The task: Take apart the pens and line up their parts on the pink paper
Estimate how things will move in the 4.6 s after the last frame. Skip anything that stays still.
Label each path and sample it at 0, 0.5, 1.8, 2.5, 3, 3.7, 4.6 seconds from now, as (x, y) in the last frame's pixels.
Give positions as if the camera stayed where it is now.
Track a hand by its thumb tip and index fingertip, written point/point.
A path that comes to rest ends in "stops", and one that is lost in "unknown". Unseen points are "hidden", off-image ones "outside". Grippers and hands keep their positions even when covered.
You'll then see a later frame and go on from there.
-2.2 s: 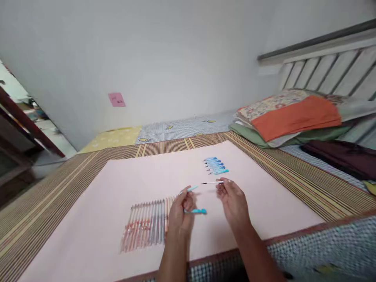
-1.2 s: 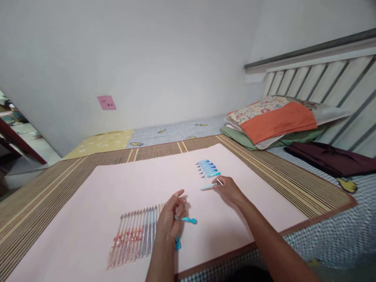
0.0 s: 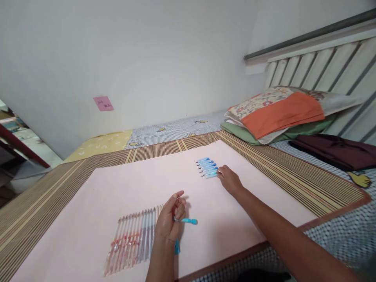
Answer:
white pen refill: (220, 173) (219, 173) (212, 179) (213, 179) (213, 179) stops
turquoise pen top: (187, 221) (188, 221) (187, 222) (188, 221) (188, 221) (188, 221) (196, 207)
left hand: (178, 193)/(183, 192) (179, 194)/(184, 193) (177, 194)/(183, 193) (178, 194)/(183, 192) (179, 194)/(184, 193) (178, 194)/(183, 193) (165, 190)/(176, 188)
right hand: (219, 175)/(217, 175) (219, 175)/(216, 175) (221, 176)/(218, 178) (223, 175)/(223, 176) (222, 176)/(223, 177) (215, 177)/(217, 179) (200, 207)/(197, 209)

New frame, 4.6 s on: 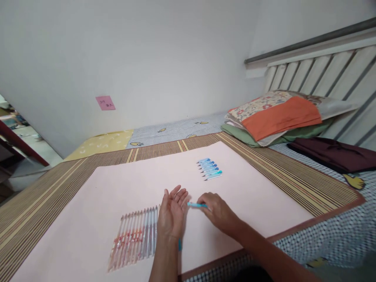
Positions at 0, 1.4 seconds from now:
turquoise pen top: (198, 205) (216, 178)
right hand: (201, 205)/(199, 208) (221, 176)/(219, 179)

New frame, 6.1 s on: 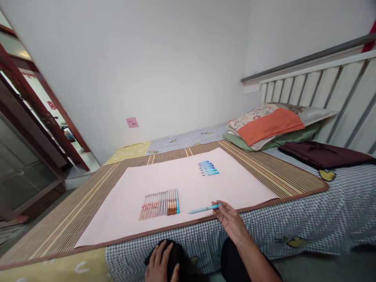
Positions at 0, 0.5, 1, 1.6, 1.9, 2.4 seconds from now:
light blue pen barrel: (198, 211) (188, 225) (186, 228) (185, 236) (185, 237) (186, 232)
turquoise pen top: (214, 207) (207, 217) (204, 215) (202, 224) stops
left hand: (171, 266)/(172, 245) (187, 229)/(188, 230) (184, 231)/(184, 228) (184, 237)/(186, 239) (181, 232)/(180, 249) (182, 232)/(182, 239)
right hand: (219, 205)/(218, 202) (212, 214)/(211, 211) (203, 219)/(199, 221) (192, 228)/(191, 230) (192, 229)/(191, 232) (193, 225)/(191, 228)

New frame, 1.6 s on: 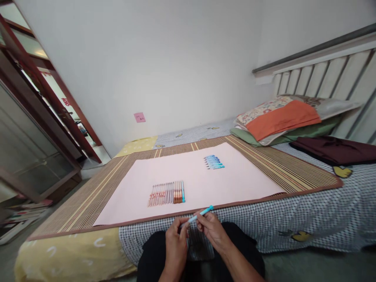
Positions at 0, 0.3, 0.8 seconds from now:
left hand: (189, 221)/(191, 223) (187, 216)/(185, 231) (187, 216)/(188, 223)

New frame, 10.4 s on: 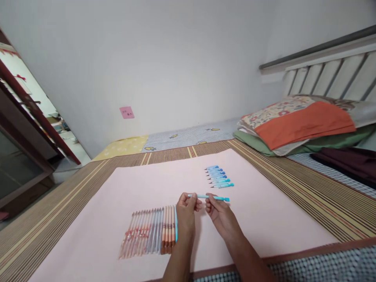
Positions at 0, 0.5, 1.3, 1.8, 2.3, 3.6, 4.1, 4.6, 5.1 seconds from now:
light blue pen barrel: (197, 196) (187, 197) (187, 192) (190, 192) (192, 194) (186, 194) (188, 195) (190, 195) (192, 195)
white pen refill: hidden (202, 196) (197, 189) (202, 191) (206, 195) (210, 191) (208, 197) (209, 192) (209, 188)
turquoise pen top: (220, 199) (221, 197) (205, 200) (194, 206) (195, 210) (192, 219) (193, 220) (193, 221) (196, 222)
left hand: (196, 192)/(195, 198) (187, 191)/(186, 201) (182, 192)/(182, 195) (186, 190)/(187, 197) (186, 190)/(186, 197) (182, 193)/(182, 197) (184, 193)/(184, 197) (185, 194)/(185, 198) (187, 194)/(186, 199)
right hand: (208, 195)/(207, 195) (212, 192)/(210, 193) (200, 198)/(198, 202) (189, 204)/(186, 215) (184, 210)/(189, 223) (218, 189)/(218, 189) (212, 191)/(212, 191) (218, 187)/(216, 188) (217, 181)/(215, 183)

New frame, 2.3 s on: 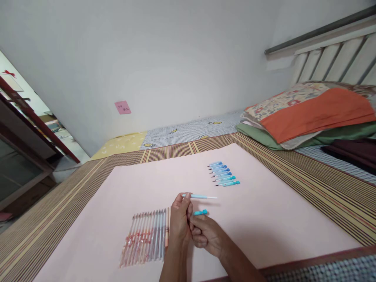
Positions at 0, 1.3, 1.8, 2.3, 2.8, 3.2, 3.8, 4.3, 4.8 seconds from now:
light blue pen barrel: (196, 196) (190, 195) (191, 197) (194, 196) (196, 197) (198, 198) (198, 196) (208, 196) (229, 191)
white pen refill: (211, 197) (215, 191) (213, 197) (214, 192) (215, 189) (216, 187) (231, 195) (227, 193) (242, 187)
turquoise pen top: (200, 213) (197, 223) (198, 225) (198, 225) (202, 226) (208, 230) (208, 229) (208, 233) (201, 227)
left hand: (190, 192)/(189, 199) (185, 195)/(185, 199) (187, 195)/(187, 198) (188, 196)/(188, 199) (191, 195)/(190, 201) (194, 196)/(193, 202) (194, 198)/(194, 200) (196, 197)/(197, 195) (188, 195)/(190, 194)
right hand: (188, 214)/(193, 227) (224, 188)/(223, 188) (217, 190)/(217, 190) (224, 187)/(222, 187) (224, 182)/(221, 183) (222, 183)/(217, 181) (230, 178)/(225, 179) (221, 194)/(219, 195) (238, 190)/(235, 191)

